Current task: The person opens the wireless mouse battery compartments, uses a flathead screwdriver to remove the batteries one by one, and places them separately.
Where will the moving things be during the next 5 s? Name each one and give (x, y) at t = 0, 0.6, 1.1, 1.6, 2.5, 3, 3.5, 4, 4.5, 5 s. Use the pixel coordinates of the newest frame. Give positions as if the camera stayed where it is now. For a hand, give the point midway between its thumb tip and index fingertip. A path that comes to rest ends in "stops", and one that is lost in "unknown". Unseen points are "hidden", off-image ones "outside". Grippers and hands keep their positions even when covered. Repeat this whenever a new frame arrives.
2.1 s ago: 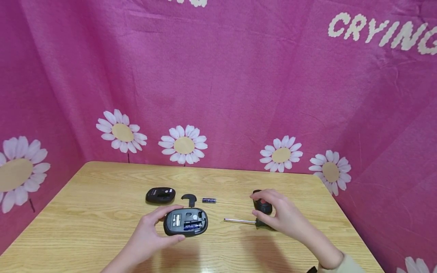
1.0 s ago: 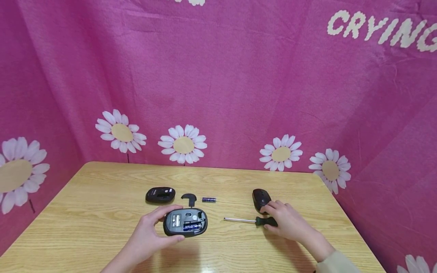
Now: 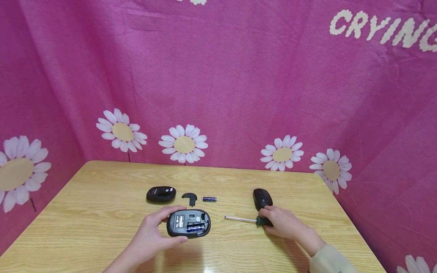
green-handled flathead screwdriver: (258, 221) (260, 215) (262, 209) (261, 206) (253, 220) (250, 223) (247, 223) (244, 224) (248, 223) (252, 226)
right hand: (263, 219) (265, 214) (266, 208) (266, 206) (258, 217) (255, 220) (254, 221) (251, 222) (252, 220) (256, 223)

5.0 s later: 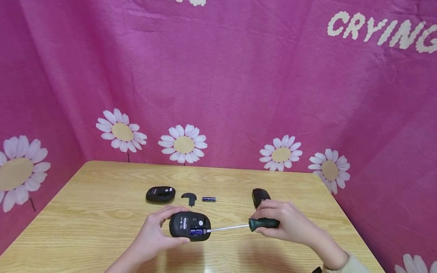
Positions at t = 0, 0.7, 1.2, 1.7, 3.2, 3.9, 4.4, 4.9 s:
black wireless mouse: (190, 226) (191, 221) (191, 217) (189, 217) (184, 220) (182, 223) stops
green-handled flathead screwdriver: (251, 224) (247, 225) (243, 224) (243, 222) (257, 212) (259, 221) stops
blue AA battery: (197, 232) (197, 224) (196, 218) (194, 218) (190, 222) (188, 225) stops
left hand: (195, 221) (193, 215) (192, 211) (190, 211) (187, 214) stops
right hand: (255, 222) (252, 225) (248, 223) (249, 221) (261, 210) (262, 220) stops

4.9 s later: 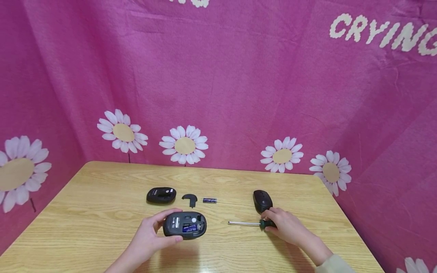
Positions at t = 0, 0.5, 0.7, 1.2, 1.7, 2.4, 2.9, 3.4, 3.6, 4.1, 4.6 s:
black wireless mouse: (185, 225) (186, 225) (187, 225) (189, 225) (191, 225) (196, 225) (197, 225) (197, 225) (197, 226) (193, 223) (179, 212)
blue AA battery: (191, 228) (192, 228) (193, 228) (194, 228) (197, 228) (203, 229) (204, 229) (205, 229) (205, 229) (208, 224) (214, 214)
left hand: (188, 218) (190, 217) (190, 217) (191, 218) (194, 218) (199, 218) (200, 218) (201, 218) (201, 218) (196, 216) (182, 207)
right hand: (265, 220) (258, 213) (256, 211) (249, 207) (233, 211) (215, 221) (215, 224) (216, 224) (216, 223) (221, 219) (227, 211)

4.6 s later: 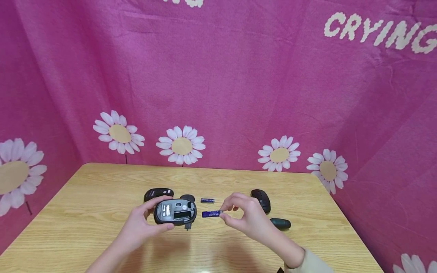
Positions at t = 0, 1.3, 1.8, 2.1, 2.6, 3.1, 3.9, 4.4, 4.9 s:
black wireless mouse: (175, 212) (159, 213) (154, 218) stops
blue AA battery: (211, 214) (208, 217) (208, 221) stops
left hand: (179, 208) (163, 209) (160, 213) (158, 213) (158, 214) (157, 213) (161, 200) (184, 191) (211, 184)
right hand: (224, 211) (218, 213) (218, 216) (218, 215) (219, 218) (218, 217) (227, 207) (243, 195) (257, 186)

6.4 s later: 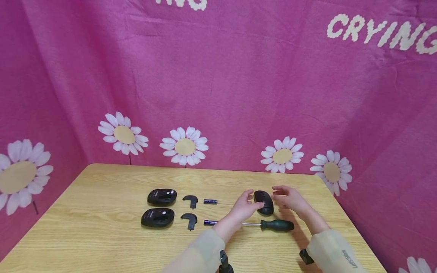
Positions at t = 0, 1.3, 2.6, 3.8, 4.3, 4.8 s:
black wireless mouse: (264, 202) (261, 198) (255, 186) (238, 184) (226, 195) (218, 205)
left hand: (259, 194) (257, 195) (248, 183) (229, 182) (217, 192) (209, 202)
right hand: (272, 190) (267, 194) (261, 182) (246, 184) (237, 192) (231, 204)

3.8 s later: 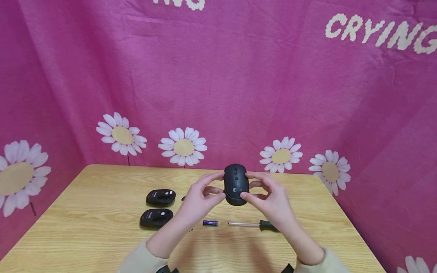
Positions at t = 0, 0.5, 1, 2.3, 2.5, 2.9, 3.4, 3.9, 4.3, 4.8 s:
black wireless mouse: (236, 184) (224, 195) (217, 206) (215, 214) (215, 215) (214, 219) (212, 225) (212, 234) stops
left hand: (227, 182) (216, 193) (208, 203) (211, 212) (211, 213) (210, 212) (209, 211) (209, 218) (211, 221) (210, 222)
right hand: (245, 184) (235, 193) (230, 204) (226, 212) (225, 214) (224, 214) (223, 214) (219, 216) stops

